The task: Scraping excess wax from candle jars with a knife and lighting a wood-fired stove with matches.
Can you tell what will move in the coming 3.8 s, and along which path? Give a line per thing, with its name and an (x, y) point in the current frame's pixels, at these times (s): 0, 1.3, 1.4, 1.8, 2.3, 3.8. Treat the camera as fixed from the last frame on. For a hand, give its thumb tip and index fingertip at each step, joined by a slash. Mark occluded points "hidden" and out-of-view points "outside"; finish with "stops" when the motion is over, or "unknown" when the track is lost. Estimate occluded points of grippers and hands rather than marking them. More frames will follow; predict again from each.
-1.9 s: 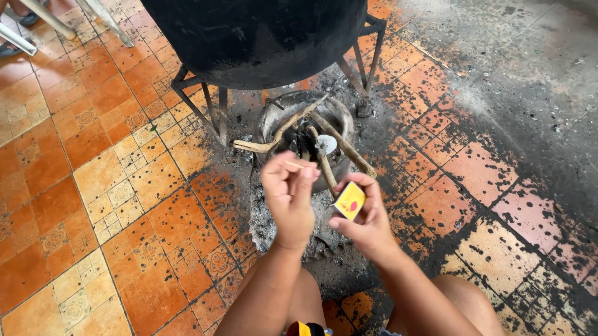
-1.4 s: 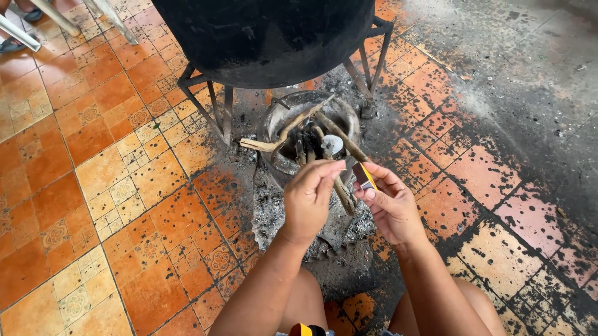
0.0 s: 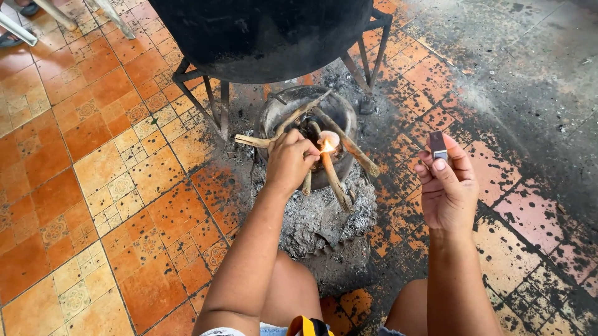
yellow matchbox: (438, 147) (442, 148) (442, 147) (443, 147) (442, 147) (365, 129)
wooden matchstick: (320, 152) (321, 153) (321, 153) (322, 152) (325, 152) (305, 133)
left hand: (317, 159)/(314, 157) (319, 161)/(317, 160) (319, 160)/(317, 159) (320, 159)/(318, 157) (322, 158)/(319, 157) (305, 134)/(303, 134)
right hand: (437, 161)/(444, 139) (442, 162)/(448, 140) (442, 161)/(448, 139) (442, 160)/(448, 139) (441, 160)/(446, 139) (347, 143)/(351, 130)

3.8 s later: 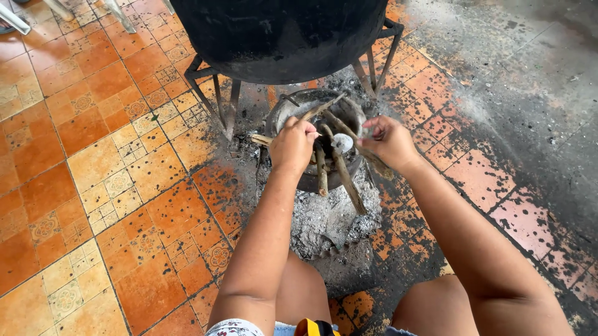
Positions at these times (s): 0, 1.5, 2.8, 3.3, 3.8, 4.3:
yellow matchbox: (377, 133) hidden hidden hidden (403, 161) (420, 194)
small white cup-shaped piece: (342, 143) (321, 130) (317, 137) stops
left hand: (318, 136)/(316, 136) (250, 152)/(250, 144) (260, 150)/(260, 144) (265, 150)/(264, 143) (275, 168)/(279, 164) (416, 210)/(416, 204)
right hand: (359, 146)/(364, 134) (336, 130)/(335, 128) (324, 133)/(327, 134) (324, 127)/(326, 132) (399, 157)/(407, 145) (454, 184)/(428, 187)

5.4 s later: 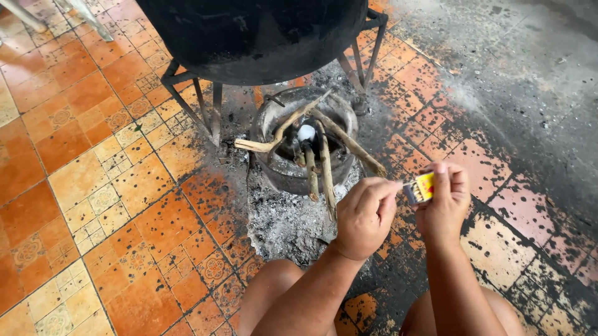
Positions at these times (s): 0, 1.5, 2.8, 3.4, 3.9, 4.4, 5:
yellow matchbox: (421, 189) (382, 169) (434, 171) stops
wooden matchstick: (404, 185) (375, 159) (311, 141) hidden hidden hidden hidden
left hand: (388, 189)/(398, 184) (369, 167)/(382, 160) (308, 144)/(308, 142) stops
right hand: (442, 165)/(441, 167) (389, 182)/(385, 158) (435, 177)/(440, 167) stops

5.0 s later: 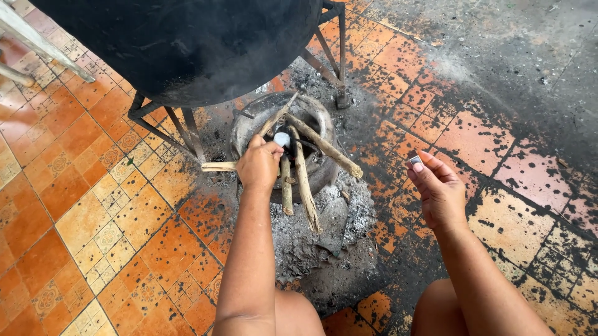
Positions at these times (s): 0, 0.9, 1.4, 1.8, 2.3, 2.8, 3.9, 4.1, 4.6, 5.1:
left hand: (281, 154)/(284, 155) (281, 156)/(284, 155) (280, 156)/(284, 155) (280, 155)/(284, 155) (281, 155)/(285, 155) (280, 154)/(285, 155) (278, 156)/(280, 158) (277, 155)/(281, 156) (246, 126)/(246, 126) (265, 175)/(264, 169)
right hand: (414, 166)/(421, 154) (415, 166)/(420, 154) (414, 167)/(420, 155) (414, 167)/(419, 155) (415, 167)/(420, 155) (415, 167)/(420, 155) (417, 167)/(422, 155) (417, 167)/(422, 156) (429, 165)/(423, 149) (425, 163)/(396, 156)

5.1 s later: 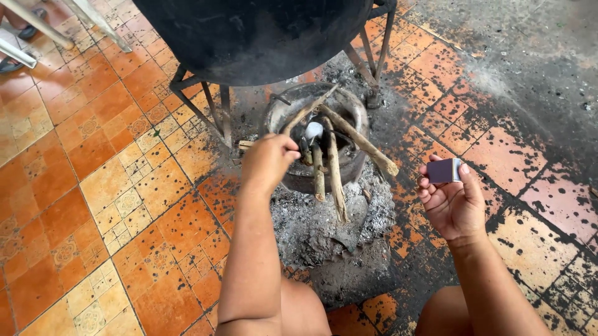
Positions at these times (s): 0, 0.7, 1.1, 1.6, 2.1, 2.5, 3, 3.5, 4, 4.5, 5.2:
yellow matchbox: (444, 171) (437, 172) (436, 172) (436, 170) (434, 171) (428, 174) (432, 187) (437, 187) (437, 185) (439, 185) (450, 166)
wooden matchstick: hidden hidden hidden hidden hidden hidden hidden (418, 195) (424, 182) hidden hidden
medium straight stick with charred tip: (319, 171) (319, 171) (319, 171) (319, 168) (300, 171) stops
short charred stick: (306, 153) (300, 151) (290, 153) stops
left hand: (299, 160)/(298, 154) (301, 163)/(297, 153) (290, 173)/(290, 165) (329, 192)/(323, 178) (299, 191)/(304, 184) (298, 180)/(302, 170) (394, 186)/(410, 171) (409, 191)/(407, 199) (410, 176)/(418, 178) (414, 180)/(432, 161) (424, 177)/(438, 166)
right hand: (464, 169)/(433, 159) (454, 169)/(429, 161) (453, 169)/(429, 160) (451, 168)/(428, 160) (449, 167)/(427, 160) (434, 170)/(426, 157) (462, 170)/(445, 173) (456, 180)/(448, 191) (441, 178)/(452, 165) (430, 200)/(434, 168) (463, 176)/(439, 157)

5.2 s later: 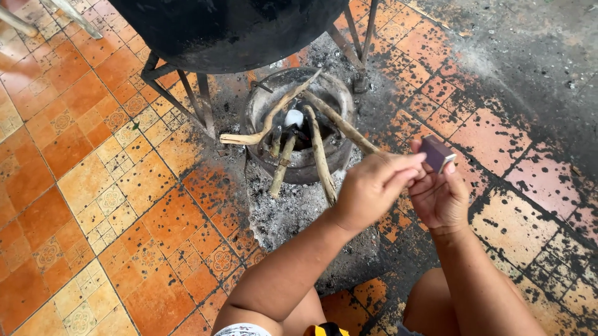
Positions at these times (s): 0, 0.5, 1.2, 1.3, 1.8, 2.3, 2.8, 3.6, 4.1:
yellow matchbox: (436, 154) (400, 161) (380, 171) (380, 173) (389, 178) (389, 179) (377, 203) (397, 175) (400, 171)
wooden matchstick: hidden (394, 149) (340, 161) (363, 171) (350, 160) (337, 150) (372, 177) (386, 165) (387, 160)
left hand: (409, 168)/(422, 158) (383, 154)/(390, 149) (325, 170)/(331, 165) (348, 176)/(353, 172) (360, 167)/(365, 167) (333, 151)/(332, 148) (369, 174)/(367, 165) (386, 171)/(383, 152) (379, 162)/(385, 153)
right hand: (449, 164)/(425, 145) (410, 176)/(399, 152) (390, 188)/(378, 160) (389, 191)/(378, 161) (395, 194)/(388, 164) (399, 194)/(383, 167) (373, 226)/(373, 185) (409, 193)/(394, 161) (410, 187)/(396, 158)

